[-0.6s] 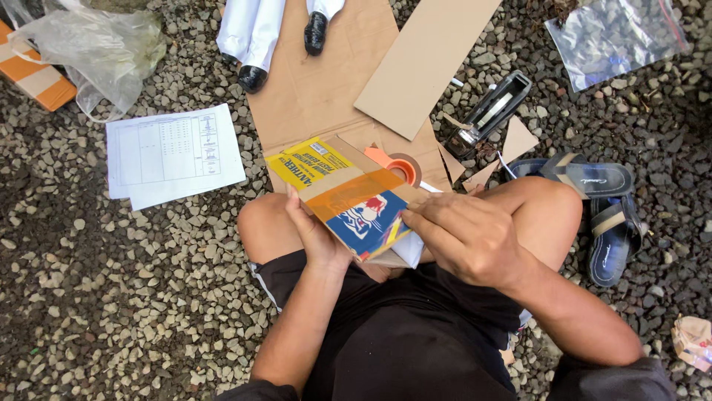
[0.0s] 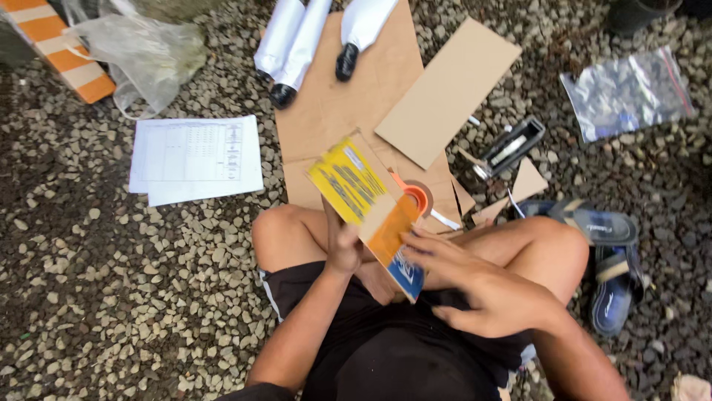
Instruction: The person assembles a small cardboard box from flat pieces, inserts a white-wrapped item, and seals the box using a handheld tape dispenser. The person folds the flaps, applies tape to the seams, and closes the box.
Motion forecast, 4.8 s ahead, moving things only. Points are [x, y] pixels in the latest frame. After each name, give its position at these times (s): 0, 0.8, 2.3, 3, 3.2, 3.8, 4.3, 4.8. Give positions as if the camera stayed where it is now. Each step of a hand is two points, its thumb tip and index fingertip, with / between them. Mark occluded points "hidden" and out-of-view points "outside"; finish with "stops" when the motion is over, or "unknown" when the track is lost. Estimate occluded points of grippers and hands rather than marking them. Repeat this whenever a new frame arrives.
taped cardboard package with yellow and blue print: [369, 217] [448, 241] [352, 224] [334, 176] [337, 177] [340, 176] [322, 201] [284, 234]
long plain cardboard piece: [447, 92] [447, 92] [447, 92] [453, 67] [450, 69] [485, 33] [525, 6] [530, 15]
left hand: [358, 222]/[353, 176] [374, 244]/[367, 204] [338, 221]/[345, 214] [303, 168]/[333, 171] [306, 168]/[336, 172] [309, 167]/[340, 169] [280, 186]/[318, 182] [240, 218]/[283, 204]
right hand: [433, 304]/[411, 231] [454, 267]/[485, 201] [414, 222]/[418, 209] [436, 118]/[455, 112] [451, 119]/[462, 114] [489, 126]/[491, 120] [478, 128]/[489, 121] [453, 134]/[466, 120]

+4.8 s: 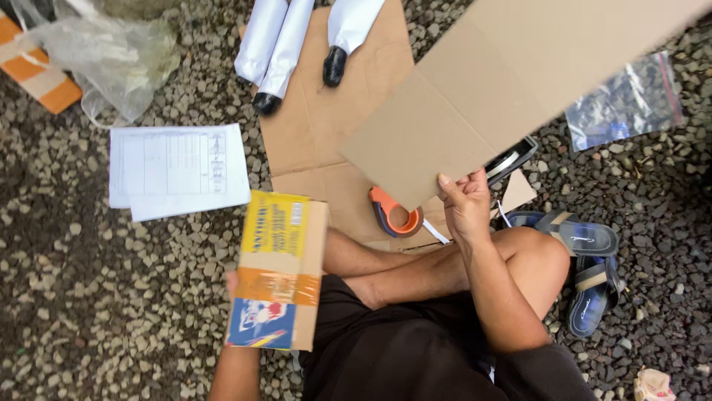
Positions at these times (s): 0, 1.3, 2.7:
taped cardboard package with yellow and blue print: [277, 271] [299, 231] [295, 226]
long plain cardboard piece: [523, 72] [371, 174] [380, 154]
left hand: [232, 263]/[274, 237] [344, 266]/[274, 252] [313, 271]/[312, 190]
right hand: [442, 179]/[455, 164] [414, 226]/[408, 204] [413, 220]/[412, 194]

